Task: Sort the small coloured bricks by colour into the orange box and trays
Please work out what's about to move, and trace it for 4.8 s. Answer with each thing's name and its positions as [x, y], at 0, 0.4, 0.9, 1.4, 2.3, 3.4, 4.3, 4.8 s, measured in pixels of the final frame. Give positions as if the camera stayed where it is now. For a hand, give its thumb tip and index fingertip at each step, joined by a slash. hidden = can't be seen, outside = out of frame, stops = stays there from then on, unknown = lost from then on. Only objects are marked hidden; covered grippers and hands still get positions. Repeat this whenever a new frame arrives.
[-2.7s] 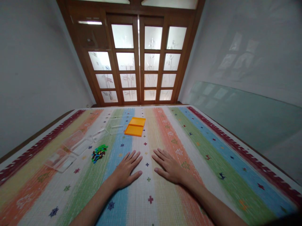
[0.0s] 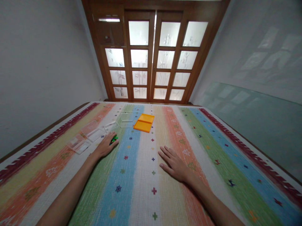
pile of small coloured bricks: [113, 139] [128, 146] [150, 155] [158, 166] [154, 165] stops
orange hinged box: [144, 123] [144, 123] [144, 123] [144, 123] [144, 123] [144, 123] [144, 123] [153, 132]
left hand: [118, 141]/[117, 135] [128, 142]/[127, 137] [154, 158]/[156, 150] [164, 170]/[168, 165] [139, 143]/[134, 153] [132, 152]/[127, 160] stops
right hand: [161, 165]/[157, 152] [161, 164]/[158, 153] [168, 156]/[163, 146] [169, 155]/[165, 146] [169, 157]/[163, 151] [168, 153]/[164, 152] [146, 131]/[145, 132] [158, 143]/[157, 144]

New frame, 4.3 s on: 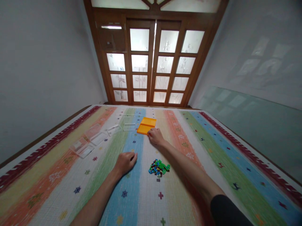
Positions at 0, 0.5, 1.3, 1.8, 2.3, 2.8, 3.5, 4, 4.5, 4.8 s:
orange hinged box: [147, 126] [156, 135] stops
clear plastic hinged tray: [129, 124] [129, 124] [129, 124] [130, 123] [137, 136] [141, 139] stops
clear plastic hinged tray: [112, 127] [112, 127] [112, 127] [112, 127] [112, 127] [112, 127] [113, 128] [150, 138] [176, 142] [178, 142]
left hand: [136, 155]/[132, 163] [136, 155]/[132, 162] [135, 144]/[134, 145] [133, 133]/[135, 132] [138, 148]/[141, 148] [143, 152]/[146, 149] [114, 135]/[116, 135] [141, 152]/[148, 150] [127, 143]/[129, 139] [109, 140]/[105, 135]
right hand: [149, 134]/[148, 135] [162, 146]/[160, 148] [163, 149]/[160, 151] [162, 149]/[160, 151] [162, 149]/[160, 151] [163, 149]/[160, 148] [168, 151]/[165, 151] [154, 156]/[149, 150] [178, 151]/[176, 152] [179, 151]/[178, 154]

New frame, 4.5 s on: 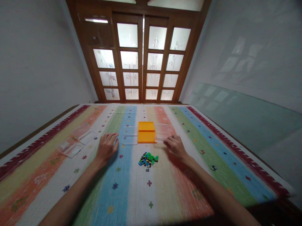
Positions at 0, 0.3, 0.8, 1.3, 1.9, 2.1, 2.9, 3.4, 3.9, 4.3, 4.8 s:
clear plastic hinged tray: [84, 135] [83, 133] [89, 132] [109, 137] [112, 138] stops
clear tray with white label: [70, 148] [70, 148] [70, 148] [70, 148] [70, 148] [70, 148] [99, 142] [154, 143] [182, 140] [180, 140] [177, 140]
left hand: [117, 140]/[119, 136] [98, 138]/[94, 134] [98, 139]/[99, 139] [114, 150]/[116, 150] [115, 150]/[118, 147] [110, 150]/[112, 144] [99, 149]/[102, 146] [144, 161]/[152, 156] [129, 150]/[127, 157] [133, 153]/[137, 149] [136, 163]/[139, 160]
right hand: [166, 143]/[164, 145] [168, 143]/[166, 146] [166, 143]/[163, 144] [167, 143]/[163, 143] [167, 145]/[163, 144] [167, 145]/[163, 141] [155, 155]/[150, 148] [159, 157]/[156, 157] [181, 146]/[181, 147] [180, 147]/[179, 149] [177, 145]/[174, 140]

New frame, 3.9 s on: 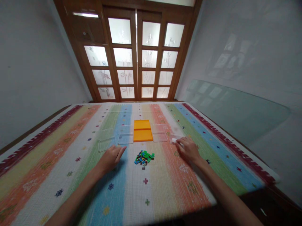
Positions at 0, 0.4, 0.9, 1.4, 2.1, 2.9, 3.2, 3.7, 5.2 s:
dark brown brick: hidden hidden hidden [139, 156] [135, 153] [109, 140] [109, 144] stops
tiny blue brick: hidden hidden hidden hidden hidden hidden hidden [137, 161] [128, 137]
left hand: [124, 149]/[122, 156] [129, 152]/[133, 148] [132, 162]/[135, 159] [136, 161]/[140, 158] [131, 155]/[134, 154] [106, 142]/[109, 143] [106, 142]/[109, 142] [134, 166]/[136, 165] [126, 138]/[129, 137]
right hand: [177, 142]/[176, 144] [176, 143]/[174, 146] [173, 142]/[170, 137] [157, 150]/[155, 152] [156, 151]/[153, 153] stops

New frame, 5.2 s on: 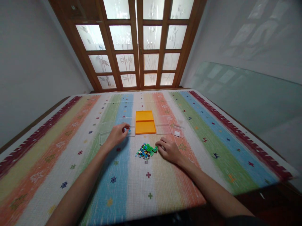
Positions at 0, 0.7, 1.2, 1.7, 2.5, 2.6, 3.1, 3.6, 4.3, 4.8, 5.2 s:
green brick: hidden [151, 147] [152, 142] [141, 129] stops
left hand: [127, 131]/[130, 129] [141, 150]/[142, 151] [140, 149]/[142, 150] [140, 149]/[142, 150] [139, 147]/[141, 148] [138, 148]/[140, 148] [140, 153]/[142, 151] [142, 154]/[144, 152] [140, 155]/[142, 156] [139, 153]/[142, 153] [139, 151]/[141, 152]
right hand: [159, 145]/[156, 148] [153, 149]/[152, 149] [155, 142]/[155, 143] [144, 127]/[143, 129] [149, 128]/[144, 128] [149, 131]/[145, 131] [150, 148]/[144, 149] [149, 154]/[147, 156] [149, 149]/[149, 150] [165, 129]/[164, 130] [165, 129]/[163, 129]

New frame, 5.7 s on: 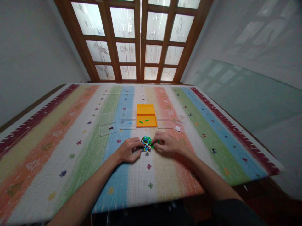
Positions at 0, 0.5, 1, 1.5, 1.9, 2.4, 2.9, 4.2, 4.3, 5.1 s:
tiny grey brick: hidden hidden hidden hidden [150, 145] [163, 122] [162, 122] hidden hidden hidden
right hand: [155, 145]/[152, 146] [153, 149]/[149, 149] [153, 149]/[150, 149] [152, 148]/[150, 149] [152, 146]/[150, 147] [165, 124]/[162, 123] [165, 124]/[162, 123] [165, 137]/[160, 137] [157, 144]/[152, 144] [154, 147]/[151, 146]

